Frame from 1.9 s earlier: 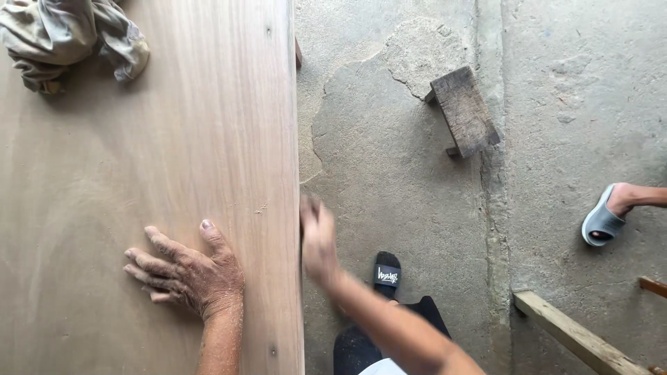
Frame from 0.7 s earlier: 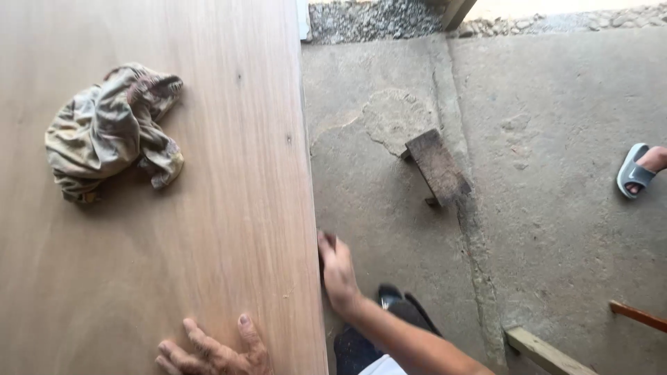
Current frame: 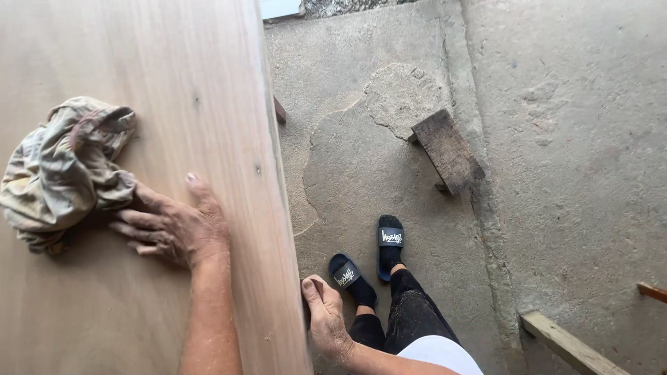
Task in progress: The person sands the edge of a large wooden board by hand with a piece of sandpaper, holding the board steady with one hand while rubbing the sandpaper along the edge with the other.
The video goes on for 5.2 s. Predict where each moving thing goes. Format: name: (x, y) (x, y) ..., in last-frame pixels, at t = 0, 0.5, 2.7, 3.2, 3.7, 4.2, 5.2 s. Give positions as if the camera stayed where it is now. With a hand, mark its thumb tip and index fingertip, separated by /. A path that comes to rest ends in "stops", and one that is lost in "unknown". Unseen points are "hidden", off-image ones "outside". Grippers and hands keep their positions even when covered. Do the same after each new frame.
small dark folded sandpaper: (313, 289) (309, 209) (281, 132) (288, 203) (292, 264) (292, 270) (272, 147)
left hand: (196, 179)/(131, 188) (203, 175)/(139, 183) (209, 160)/(151, 153) (179, 176)/(111, 185) (170, 183)/(100, 194) (169, 187)/(100, 197) (169, 194)/(97, 203)
right hand: (308, 274)/(296, 283) (307, 201)/(302, 201) (285, 123)/(275, 129) (284, 194)/(270, 207) (285, 248)/(273, 265) (281, 248)/(270, 261) (265, 147)/(257, 158)

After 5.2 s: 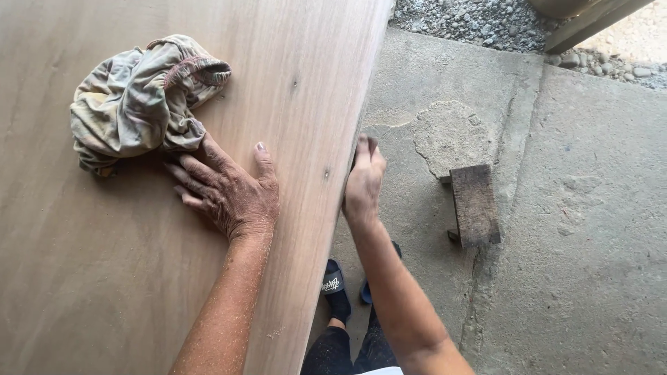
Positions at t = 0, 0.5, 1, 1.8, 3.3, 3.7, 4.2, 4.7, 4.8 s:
small dark folded sandpaper: (369, 146) (366, 156) (353, 204) (395, 64) (397, 120) (420, 34) outside (424, 1) outside
left hand: (261, 152)/(195, 136) (262, 153)/(196, 137) (262, 154)/(198, 137) (264, 162)/(203, 143) outside outside stops
right hand: (365, 144)/(347, 148) (364, 155)/(345, 157) (355, 194)/(333, 198) (391, 65)/(370, 75) (396, 102)/(376, 110) (419, 19)/(397, 29) outside outside/(399, 5) outside

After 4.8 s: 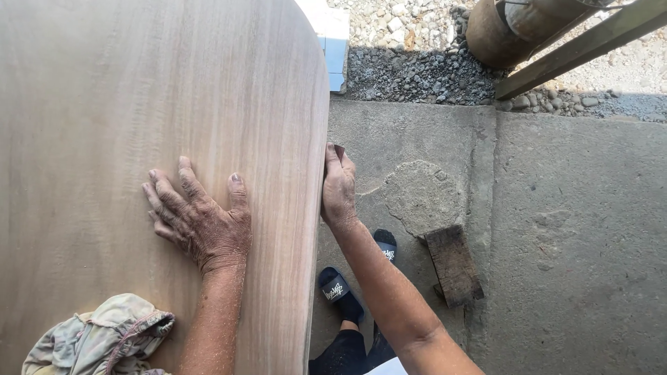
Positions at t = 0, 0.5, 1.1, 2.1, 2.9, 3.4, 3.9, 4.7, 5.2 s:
small dark folded sandpaper: (337, 153) (334, 184) (337, 179) (331, 248) (338, 160) (336, 179) (333, 212) (362, 150) (389, 84)
left hand: (235, 181)/(181, 161) (236, 181)/(183, 161) (240, 180)/(188, 159) (240, 184)/(188, 163) (241, 188)/(189, 168) (241, 191)/(189, 172) (240, 190)/(188, 172) (357, 344)/(365, 336) unknown
right hand: (332, 156)/(313, 162) (332, 178)/(313, 186) (334, 175)/(316, 180) (330, 233)/(311, 241) (337, 161)/(317, 168) (336, 176)/(318, 183) (330, 204)/(312, 210) (356, 151)/(343, 152) (387, 85)/(373, 91)

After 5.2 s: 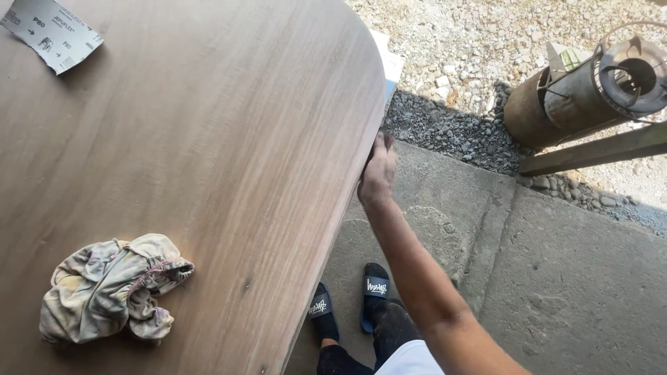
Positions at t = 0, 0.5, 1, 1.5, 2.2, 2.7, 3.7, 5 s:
small dark folded sandpaper: (384, 142) (382, 142) (378, 129) (347, 188) (330, 221) (305, 264) (297, 272) (291, 288)
right hand: (380, 143)/(368, 143) (379, 141)/(365, 141) (373, 128)/(358, 132) (346, 181)/(334, 187) (324, 220)/(310, 217) (296, 270)/(284, 262) (295, 267)/(278, 263) (290, 282)/(277, 272)

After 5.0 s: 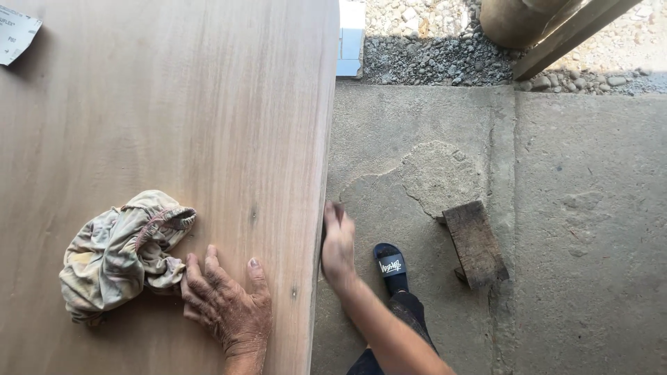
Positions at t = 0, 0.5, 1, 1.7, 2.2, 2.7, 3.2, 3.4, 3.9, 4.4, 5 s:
small dark folded sandpaper: (336, 211) (341, 118) (345, 134) (344, 248) (342, 228) (344, 222) (343, 220) (339, 311) (343, 289) (347, 271) (340, 274)
left hand: (255, 264)/(209, 250) (251, 269)/(208, 259) (256, 265)/(211, 252) (270, 251)/(223, 241) (266, 254)/(219, 244) (267, 252)/(222, 242) (266, 254)/(221, 242) (268, 252)/(223, 240) (271, 254)/(224, 243) (274, 260)/(227, 251) (267, 260)/(224, 249)
right hand: (333, 204)/(317, 204) (337, 117)/(319, 128) (340, 137)/(324, 145) (340, 243)/(326, 239) (339, 228)/(322, 232) (340, 225)/(321, 230) (338, 221)/(321, 227) (335, 293)/(315, 297) (340, 283)/(322, 280) (345, 268)/(332, 262) (339, 271)/(323, 276)

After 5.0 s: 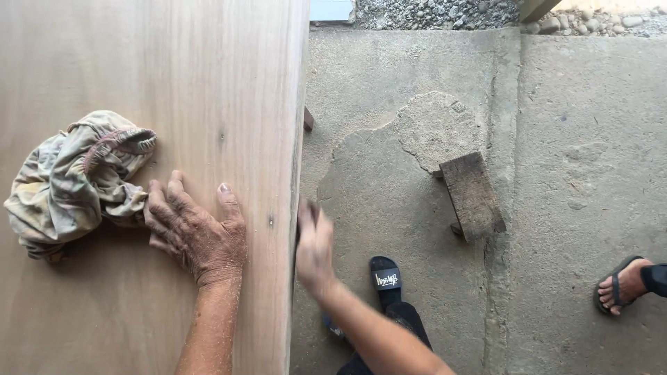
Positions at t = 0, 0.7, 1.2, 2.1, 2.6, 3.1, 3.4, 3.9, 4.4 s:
small dark folded sandpaper: (311, 211) (308, 291) (312, 275) (311, 209) (312, 214) (310, 253) (308, 282) (314, 244) (315, 218)
left hand: (225, 191)/(175, 174) (244, 310)/(199, 277) (250, 304)/(202, 274) stops
right hand: (308, 205)/(293, 216) (303, 272)/(283, 276) (308, 259)/(291, 258) (308, 209)/(291, 214) (308, 219)/(290, 221) (308, 249)/(289, 254) (305, 273)/(287, 271) (310, 241)/(294, 242) (311, 223)/(296, 219)

